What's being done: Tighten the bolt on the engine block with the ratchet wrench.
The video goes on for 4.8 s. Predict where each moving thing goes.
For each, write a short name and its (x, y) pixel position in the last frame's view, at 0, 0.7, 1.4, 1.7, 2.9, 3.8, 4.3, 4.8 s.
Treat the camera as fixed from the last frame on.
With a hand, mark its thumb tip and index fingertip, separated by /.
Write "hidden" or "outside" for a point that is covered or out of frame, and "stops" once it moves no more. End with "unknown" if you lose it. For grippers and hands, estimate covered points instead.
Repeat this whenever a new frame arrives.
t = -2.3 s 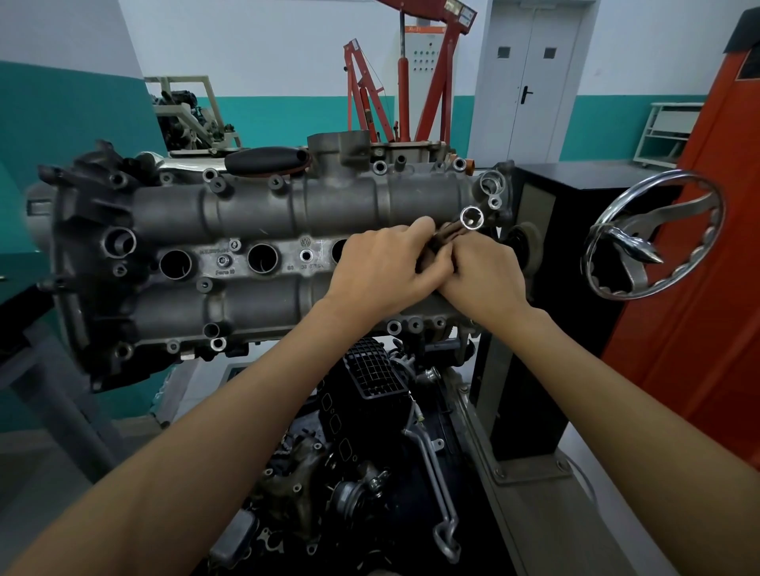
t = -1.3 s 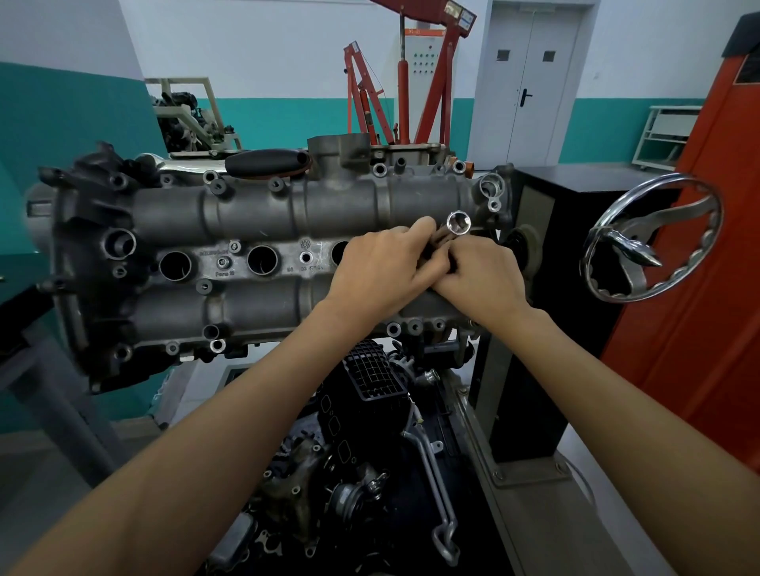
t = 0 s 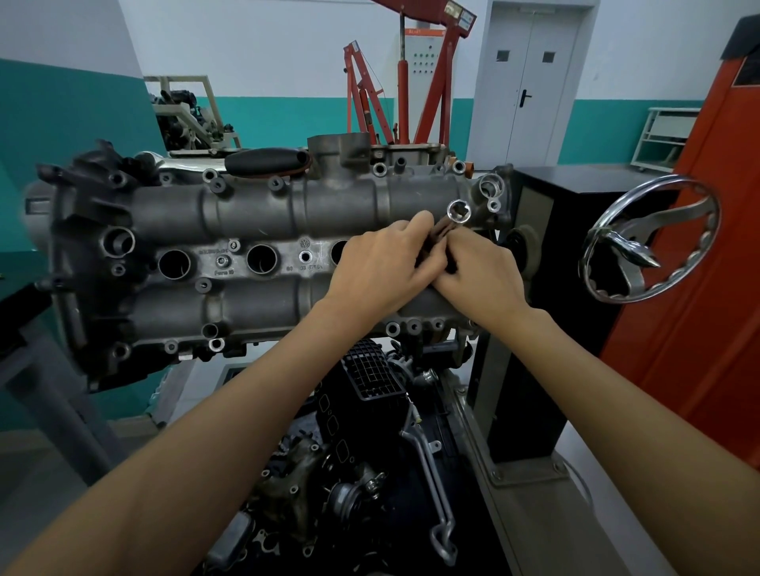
chrome extension bar: (443, 227) (441, 230) (444, 234) (449, 241) (447, 237) (495, 206) (488, 189) (497, 272)
left hand: (443, 238)/(419, 239) (441, 235)/(420, 234) (448, 237)/(417, 247) (456, 241)/(413, 248) (449, 249)/(426, 266) (428, 234)/(458, 242) (432, 243)/(435, 228) (421, 254)/(444, 243)
right hand: (425, 256)/(428, 255) (424, 258)/(430, 256) (419, 259)/(433, 260) (424, 257)/(431, 265) (429, 255)/(418, 241) (464, 183)/(480, 216) (416, 160)/(444, 208) (438, 222)/(415, 226)

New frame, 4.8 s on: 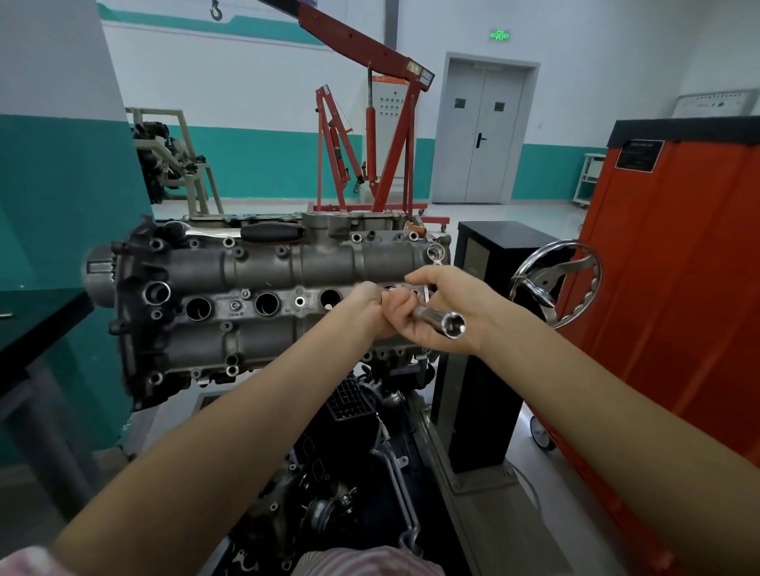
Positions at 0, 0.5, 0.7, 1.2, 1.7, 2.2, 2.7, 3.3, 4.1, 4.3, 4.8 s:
chrome extension bar: (433, 318) (449, 375) (431, 382) (288, 356) (214, 330) (239, 293) (244, 298) (232, 292) (170, 355) (210, 328) (197, 292)
chrome spark plug socket: (398, 302) (380, 295) (376, 286) (286, 257) (260, 249) (295, 267) hidden hidden (319, 290) (267, 282) (204, 270)
spark plug: hidden hidden (315, 281) (210, 279) (195, 329) hidden hidden hidden hidden (201, 337) (185, 296)
left hand: (387, 301)/(402, 295) (373, 271)/(387, 275) (316, 267)/(333, 269) (212, 247)/(233, 280) (211, 282)/(234, 306) (268, 286)/(242, 320) (242, 297)/(230, 323) (227, 293)/(217, 318) (205, 304)/(189, 337) (232, 269)/(236, 304) (204, 257)/(202, 265)
right hand: (397, 286)/(382, 288) (383, 295)/(381, 315) (373, 290)/(378, 309) (279, 259)/(263, 274) (251, 243)/(232, 256) (290, 254)/(281, 266) (289, 278)/(285, 284) (268, 276)/(266, 271) (316, 275)/(301, 293) (261, 273)/(243, 286) (234, 220)/(239, 226)

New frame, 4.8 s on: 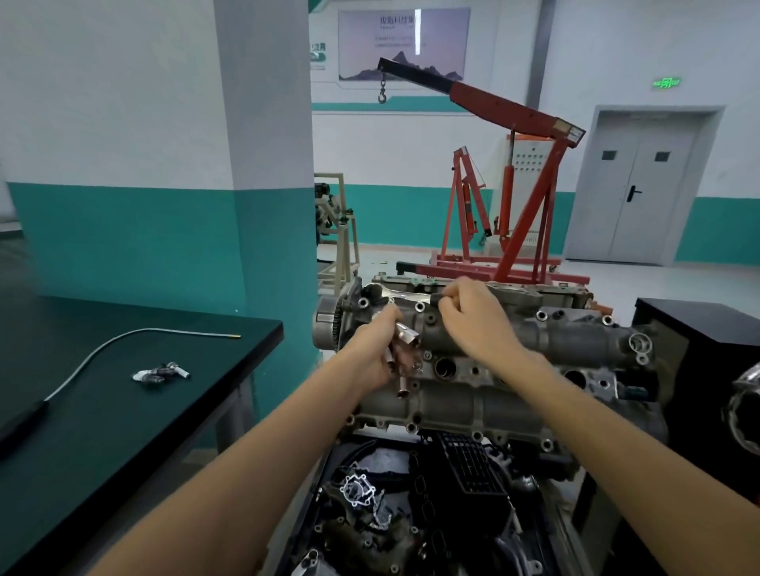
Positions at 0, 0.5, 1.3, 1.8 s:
chrome extension bar: (398, 353) (349, 341) (124, 396) (159, 389)
chrome spark plug socket: (406, 334) (346, 324) (123, 404) (149, 398)
spark plug: (388, 355) (338, 348) hidden hidden
ratchet wrench with black handle: (439, 297) (433, 278) (204, 354) (184, 362)
left hand: (406, 322)/(407, 331) (357, 312)/(355, 322) (126, 396)/(133, 389) (136, 379)/(142, 373)
right hand: (438, 294)/(439, 298) (443, 286)/(454, 282) (206, 374)/(217, 377) (185, 368)/(201, 359)

